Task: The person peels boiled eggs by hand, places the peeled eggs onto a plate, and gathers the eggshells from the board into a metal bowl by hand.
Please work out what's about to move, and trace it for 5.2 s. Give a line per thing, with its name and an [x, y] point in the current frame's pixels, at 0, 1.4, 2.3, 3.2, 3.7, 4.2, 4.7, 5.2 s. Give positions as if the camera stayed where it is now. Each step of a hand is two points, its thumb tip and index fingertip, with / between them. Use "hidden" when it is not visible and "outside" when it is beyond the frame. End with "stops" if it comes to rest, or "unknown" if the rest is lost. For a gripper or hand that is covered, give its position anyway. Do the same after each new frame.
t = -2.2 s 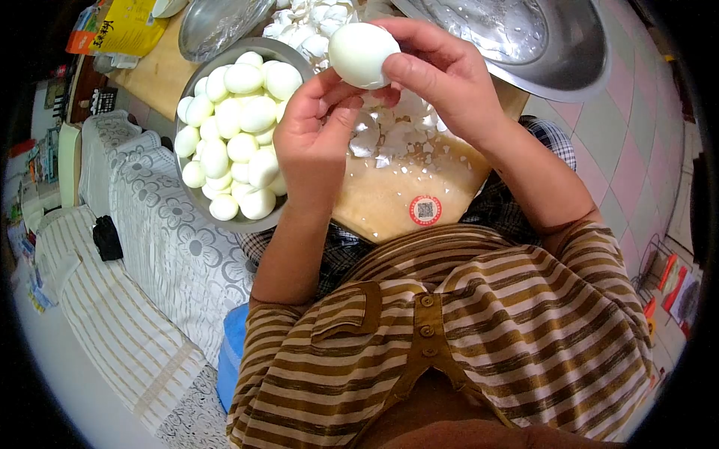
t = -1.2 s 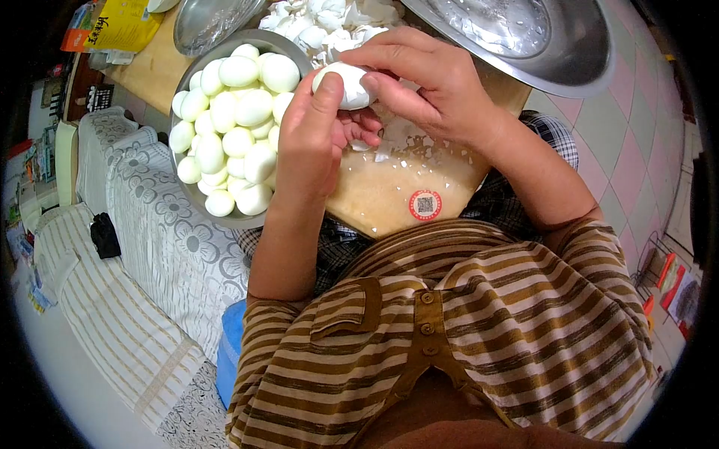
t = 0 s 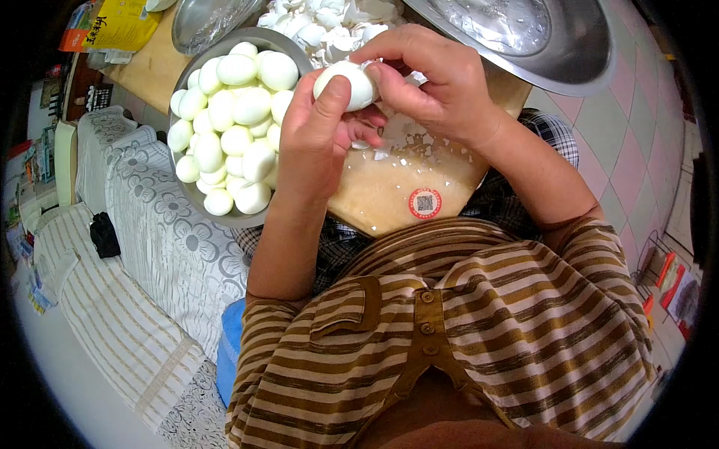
white boiled egg: [346, 85] [327, 70] [302, 73] [339, 72] [342, 77] [340, 75] [328, 70] [209, 91]
left hand: [332, 76]/[353, 69] [295, 72]/[327, 51] [241, 80]/[306, 49] [315, 77]/[315, 45] [364, 90]/[323, 49] [361, 92]/[319, 47] [287, 70]/[326, 46] [232, 102]/[192, 79]
right hand: [372, 73]/[362, 57] [380, 73]/[378, 60] [402, 59]/[384, 46] [373, 74]/[356, 41] [374, 69]/[362, 47] [388, 51]/[392, 39] [388, 37]/[383, 23] [382, 33]/[382, 36]

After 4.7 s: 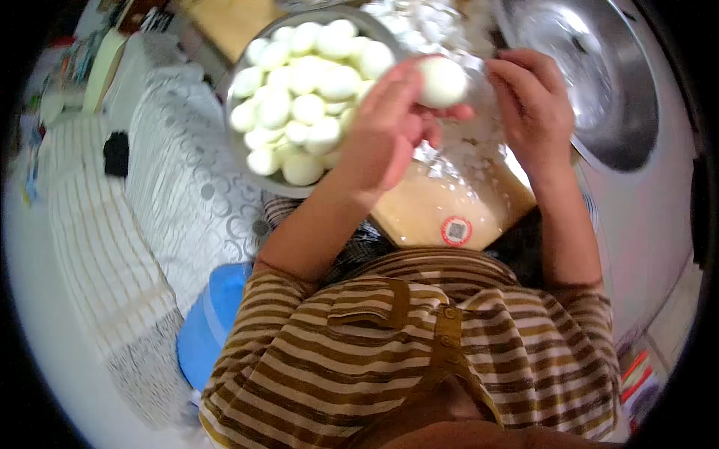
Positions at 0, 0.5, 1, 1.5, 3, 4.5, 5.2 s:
white boiled egg: [439, 83] [318, 51] [271, 138] hidden hidden hidden hidden
white boiled egg: hidden [590, 45] [590, 45] [590, 45] [556, 236] [423, 238] [475, 167]
left hand: [408, 67]/[442, 62] [334, 71]/[308, 31] [285, 152]/[264, 122] [313, 211]/[309, 190] [433, 223]/[428, 222] [402, 202]/[410, 212] [461, 182]/[455, 124]
right hand: [496, 77]/[496, 64] [495, 74]/[490, 75] [526, 172]/[523, 160] [542, 185]/[545, 172] [537, 233]/[564, 196] [433, 242]/[417, 220] [452, 184]/[476, 129]

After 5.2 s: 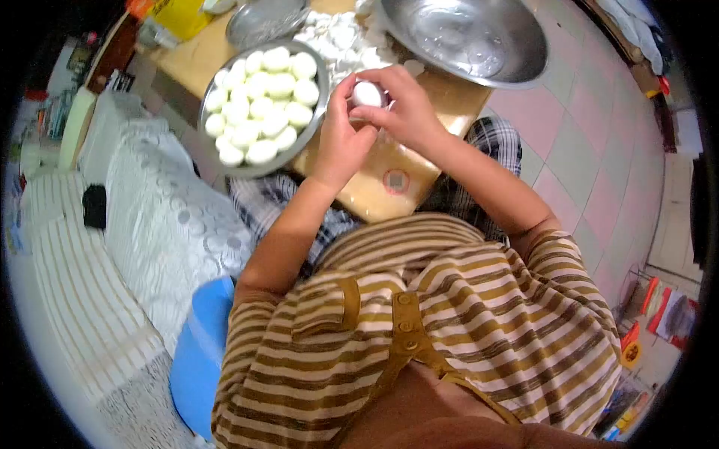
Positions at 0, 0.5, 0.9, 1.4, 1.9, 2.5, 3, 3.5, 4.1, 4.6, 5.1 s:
white boiled egg: [368, 97] [348, 72] [355, 80] [337, 67] [349, 77] [348, 76] [339, 72] [349, 73] [345, 77] [334, 66] [352, 71]
large steel basin: [462, 31] [449, 9] [462, 16] [466, 23] stops
left hand: [370, 119]/[353, 82] [368, 79]/[340, 52] [364, 89]/[349, 63] [352, 77]/[332, 52] [358, 93]/[342, 60] [358, 87]/[347, 63] [347, 79]/[328, 56] [362, 87]/[338, 56] [355, 84]/[329, 56] [324, 68]/[332, 56] [348, 75]/[346, 61]
right hand: [358, 113]/[364, 77] [460, 64]/[431, 77] [511, 70]/[490, 76] [353, 62]/[345, 48] [361, 76]/[358, 65] [361, 75]/[362, 70] [366, 60]/[363, 46] [358, 72]/[348, 52] [369, 62]/[363, 55] [377, 48]/[374, 44] [360, 70]/[351, 50]

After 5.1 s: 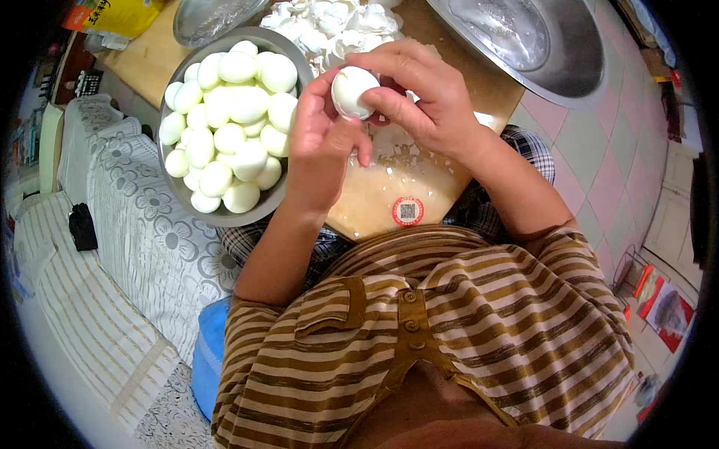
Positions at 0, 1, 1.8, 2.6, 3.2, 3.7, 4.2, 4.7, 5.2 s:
white boiled egg: [355, 92] [347, 88] [378, 55] [355, 92] [352, 105] [344, 93] [340, 104] [240, 126] hidden
left hand: [350, 102]/[344, 70] [337, 99]/[337, 73] [369, 127]/[370, 113] [339, 97]/[336, 74] [370, 111]/[345, 81] [346, 113]/[336, 64] [349, 126]/[324, 72] [250, 151]/[227, 110] [226, 247]/[234, 237]
right hand: [370, 97]/[354, 61] [383, 79]/[369, 44] [381, 85]/[375, 30] [374, 100]/[355, 67] [378, 103]/[357, 79] [407, 63]/[403, 21] [393, 54]/[376, 34] [435, 101]/[423, 86] [493, 175]/[497, 168]

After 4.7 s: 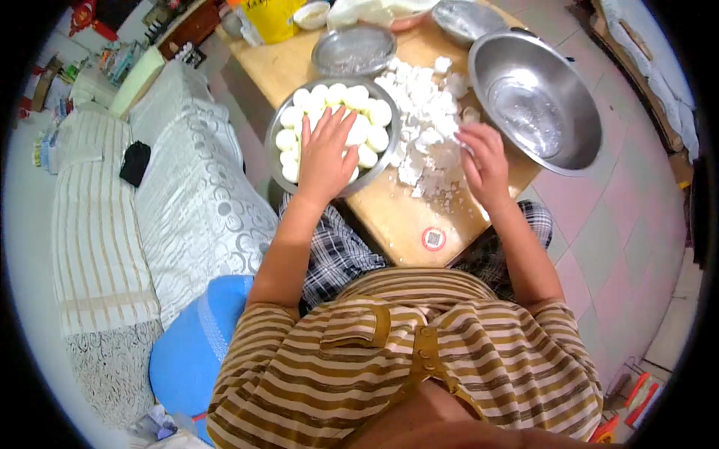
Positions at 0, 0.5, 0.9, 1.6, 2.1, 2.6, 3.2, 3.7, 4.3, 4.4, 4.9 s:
shallow metal dish with plastic wrap: [353, 52] [353, 52] [353, 52] [353, 52] [353, 52] [348, 48] [322, 45] stops
left hand: [355, 146]/[353, 117] [297, 207]/[304, 206] [312, 183]/[323, 172] [309, 181]/[313, 170] [312, 196]/[317, 183] [315, 197]/[318, 182] [318, 200]/[321, 187] [311, 200]/[316, 190] [304, 200]/[309, 189] stops
right hand: [467, 150]/[462, 137] [497, 209]/[501, 207] [501, 217]/[500, 216] [497, 215]/[497, 216] [444, 108]/[444, 90] [385, 52]/[388, 60] [361, 40]/[359, 36] [477, 169]/[465, 157] [406, 79]/[411, 76] [376, 72]/[372, 64] [342, 86]/[330, 78]

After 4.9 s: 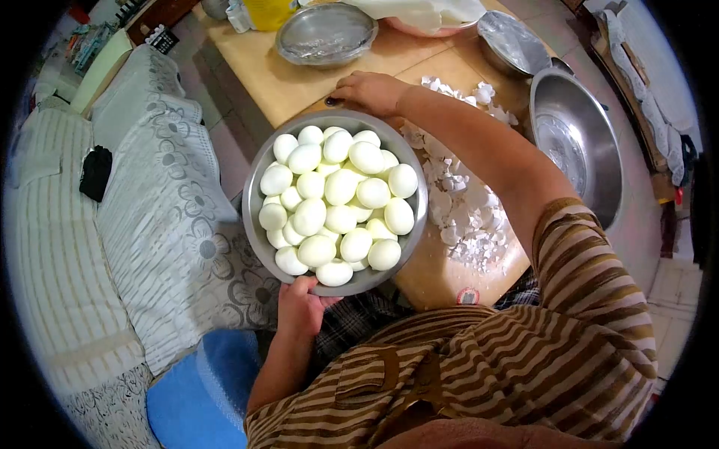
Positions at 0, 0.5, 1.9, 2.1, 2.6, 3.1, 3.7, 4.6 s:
large steel basin: [573, 149] [573, 149] [573, 149] [573, 149] [573, 149] [573, 149] [569, 200] [572, 276]
metal plate of peeled eggs: [335, 203] [337, 204] [341, 173] stops
left hand: [313, 277]/[311, 253] [305, 262]/[307, 245] [368, 266]/[341, 247] [367, 266]/[342, 247] [361, 265]/[336, 247] [450, 303]/[424, 282] [460, 311]/[433, 279] unknown
right hand: [347, 112]/[331, 98] [389, 137]/[384, 122] [456, 314]/[463, 311] [456, 316]/[466, 312] [456, 318]/[465, 314] [531, 291]/[528, 277] [584, 231]/[576, 223] [599, 302]/[597, 300]

